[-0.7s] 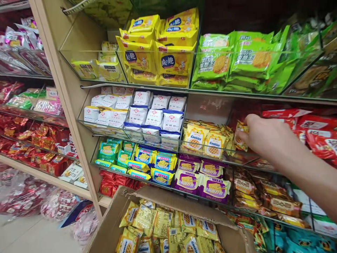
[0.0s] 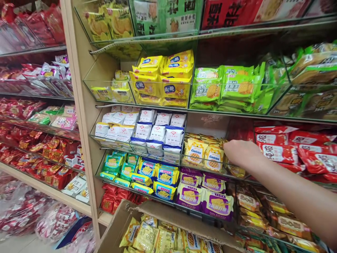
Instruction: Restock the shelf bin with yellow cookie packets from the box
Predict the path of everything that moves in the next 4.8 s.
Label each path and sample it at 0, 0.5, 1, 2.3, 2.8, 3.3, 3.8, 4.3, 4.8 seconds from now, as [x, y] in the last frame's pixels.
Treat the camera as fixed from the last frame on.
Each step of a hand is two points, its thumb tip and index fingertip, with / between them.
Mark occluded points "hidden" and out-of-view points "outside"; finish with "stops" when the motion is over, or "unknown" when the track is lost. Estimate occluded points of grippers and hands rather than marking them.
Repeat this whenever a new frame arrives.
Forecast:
yellow cookie packet: [235, 168] [234, 168] [238, 160] hidden hidden hidden hidden hidden hidden
yellow cookie packet: hidden hidden [189, 206] [233, 159] [235, 161] [235, 161] [235, 161] [235, 161] hidden
yellow cookie packet: hidden hidden hidden hidden hidden [186, 246] [199, 220] [219, 194] [234, 157]
right hand: [233, 149]/[227, 152] [230, 146]/[226, 150] [197, 215]/[188, 202] [232, 157]/[236, 154] [199, 189]/[203, 193] outside/[191, 247] [206, 215]/[201, 215] [226, 203]/[224, 187] [227, 154]/[233, 148]

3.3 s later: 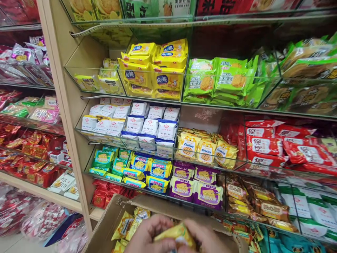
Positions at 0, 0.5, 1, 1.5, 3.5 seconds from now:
yellow cookie packet: [176, 236] [189, 211] [209, 186] [224, 151] [228, 154]
left hand: [175, 236]/[174, 219] [179, 207]/[179, 200] [177, 227]/[177, 209] [178, 244]/[179, 233] outside
right hand: [178, 243]/[181, 236] [196, 206]/[192, 206] [215, 194]/[213, 179] [218, 148]/[224, 141] outside

